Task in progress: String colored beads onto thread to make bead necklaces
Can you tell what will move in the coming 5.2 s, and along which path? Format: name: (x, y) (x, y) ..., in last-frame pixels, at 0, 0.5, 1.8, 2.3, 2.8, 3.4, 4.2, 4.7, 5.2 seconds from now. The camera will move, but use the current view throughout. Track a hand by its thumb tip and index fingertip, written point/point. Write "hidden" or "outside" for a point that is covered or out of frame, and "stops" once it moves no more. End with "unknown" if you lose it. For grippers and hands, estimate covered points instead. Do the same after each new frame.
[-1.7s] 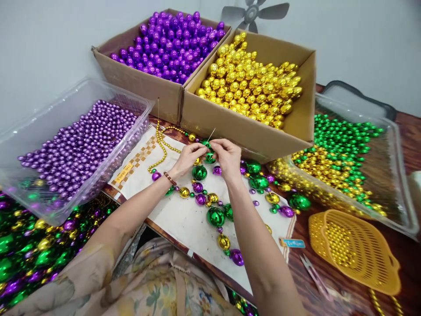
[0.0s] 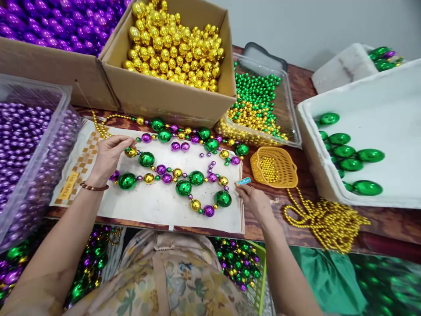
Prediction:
green, purple and gold bead necklace: (176, 178) (175, 175) (168, 193) (206, 251) (194, 226) (187, 200) (184, 187) (188, 191) (185, 187)
pink thread snips: (260, 197) (260, 197) (260, 197) (260, 197) (260, 197) (260, 197) (260, 197) (261, 197) (236, 169)
left hand: (132, 141)/(135, 142) (138, 140)/(141, 144) (65, 120)/(68, 132) unknown
right hand: (238, 189)/(235, 191) (192, 153)/(188, 149) (177, 120)/(177, 127) (248, 112)/(248, 126) (173, 138)/(181, 149) (151, 151)/(157, 153) (217, 155)/(210, 151) (261, 201)/(254, 196) (237, 176)/(229, 168)

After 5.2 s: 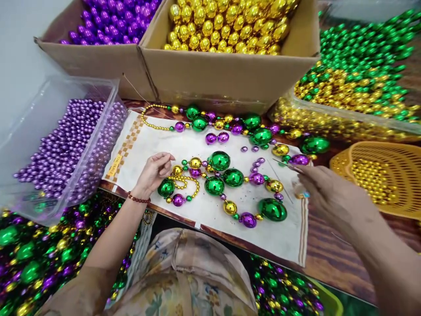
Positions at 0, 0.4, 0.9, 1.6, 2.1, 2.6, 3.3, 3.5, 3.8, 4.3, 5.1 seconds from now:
green, purple and gold bead necklace: (217, 183) (216, 183) (218, 183) (208, 179) (211, 180) (214, 185) (204, 190) (202, 187) (198, 186) (196, 183) (193, 186)
pink thread snips: (299, 171) (404, 186) (291, 164) (184, 150) (218, 137) (334, 219) stops
left hand: (173, 156)/(174, 160) (173, 159)/(173, 161) (175, 157)/(176, 162) (174, 156)/(176, 162) (169, 157)/(170, 162) (175, 157)/(176, 160) (169, 155)/(170, 160) (167, 154)/(170, 157) (162, 154)/(163, 150) (158, 148)/(163, 146) (157, 154)/(159, 151)
right hand: (300, 181)/(286, 168) (394, 198)/(379, 188) (288, 169)/(280, 162) (187, 149)/(189, 150) (221, 137)/(220, 135) (331, 223)/(328, 221) (177, 151)/(178, 157) (182, 145)/(183, 153) (169, 155)/(172, 161) (161, 159)/(162, 161) (161, 157)/(163, 162)

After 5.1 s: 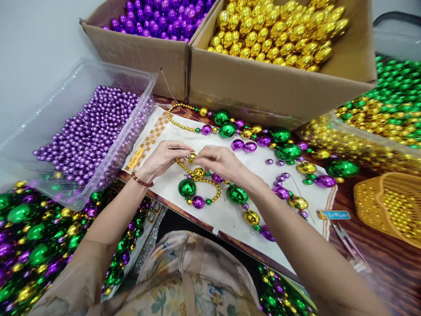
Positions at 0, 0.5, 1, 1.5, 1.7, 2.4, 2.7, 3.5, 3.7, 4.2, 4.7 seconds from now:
green, purple and gold bead necklace: (227, 191) (227, 191) (229, 191) (232, 191) (239, 199) hidden hidden hidden hidden hidden hidden
left hand: (193, 153)/(193, 150) (194, 151)/(199, 149) (194, 138)/(194, 140) (192, 128)/(191, 132) (200, 120)/(202, 124) unknown
right hand: (193, 157)/(193, 163) (190, 160)/(189, 161) (202, 139)/(207, 142) (219, 162)/(224, 171) (245, 154)/(238, 164) unknown

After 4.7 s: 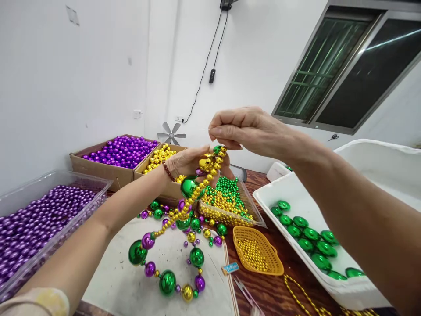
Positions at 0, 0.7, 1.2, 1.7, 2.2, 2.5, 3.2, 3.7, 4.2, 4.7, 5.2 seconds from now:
green, purple and gold bead necklace: (179, 224) (192, 222) (225, 207) (218, 206) (213, 258) (221, 266) (205, 251) (202, 259) (192, 258) (190, 265) (185, 264)
left hand: (219, 144)/(226, 163) (233, 107)/(241, 138) (249, 86)/(247, 91) (314, 92)/(306, 106) (244, 171)/(247, 171) (237, 176)/(235, 173) (203, 192)/(201, 193) (203, 215)/(200, 216) (192, 222)/(185, 223) (184, 239)/(180, 243) (177, 243)/(174, 246)
right hand: (207, 135)/(222, 143) (227, 98)/(238, 112) (252, 85)/(256, 96) (261, 33)/(262, 42) (231, 135)/(234, 143) (228, 163)/(231, 171) (219, 190)/(217, 196) (203, 222)/(197, 221) (181, 260)/(177, 263) (181, 229)/(177, 233) (178, 240)/(175, 244)

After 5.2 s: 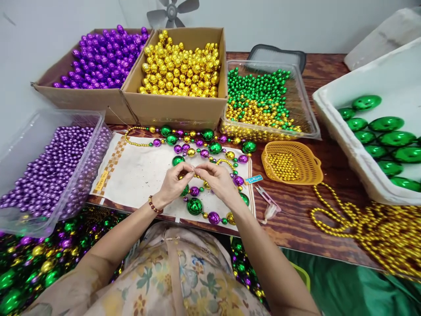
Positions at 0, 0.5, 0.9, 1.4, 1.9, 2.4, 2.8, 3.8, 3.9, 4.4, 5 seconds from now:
left hand: (195, 173)/(193, 175) (193, 176)/(194, 178) (194, 172)/(191, 175) (192, 163)/(187, 163) (200, 162)/(194, 161) (195, 160)/(189, 160) (194, 162)/(185, 160) (182, 152)/(177, 154) (183, 152)/(177, 154) (190, 159)/(184, 157) (186, 159)/(180, 159)
right hand: (196, 169)/(194, 173) (197, 171)/(196, 176) (200, 166)/(201, 168) (204, 164)/(205, 168) (198, 154)/(198, 158) (198, 164)/(197, 170) (194, 159)/(190, 161) (217, 162)/(218, 164) (213, 160)/(214, 162) (202, 147)/(203, 148) (189, 160)/(188, 164)

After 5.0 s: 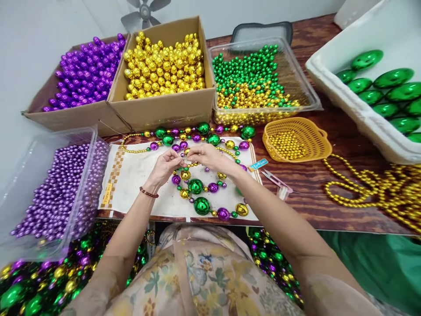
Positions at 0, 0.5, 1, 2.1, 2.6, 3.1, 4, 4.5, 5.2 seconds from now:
pink thread snips: (276, 181) (276, 181) (276, 181) (276, 181) (272, 176) (271, 175) (189, 161) (187, 163) (289, 184)
left hand: (183, 158)/(178, 160) (185, 163)/(177, 163) (183, 160)/(182, 163) (184, 161)/(177, 161) (182, 156)/(174, 158) (176, 155)/(171, 159) (177, 154)/(174, 160) (178, 155)/(175, 160) (173, 155)/(169, 160)
right hand: (187, 159)/(187, 163) (187, 158)/(182, 161) (185, 159)/(183, 162) (180, 148)/(182, 149) (268, 174)/(268, 175) (262, 175)/(263, 168) (192, 162)/(194, 163) (189, 163)/(191, 167) (288, 183)/(287, 182)

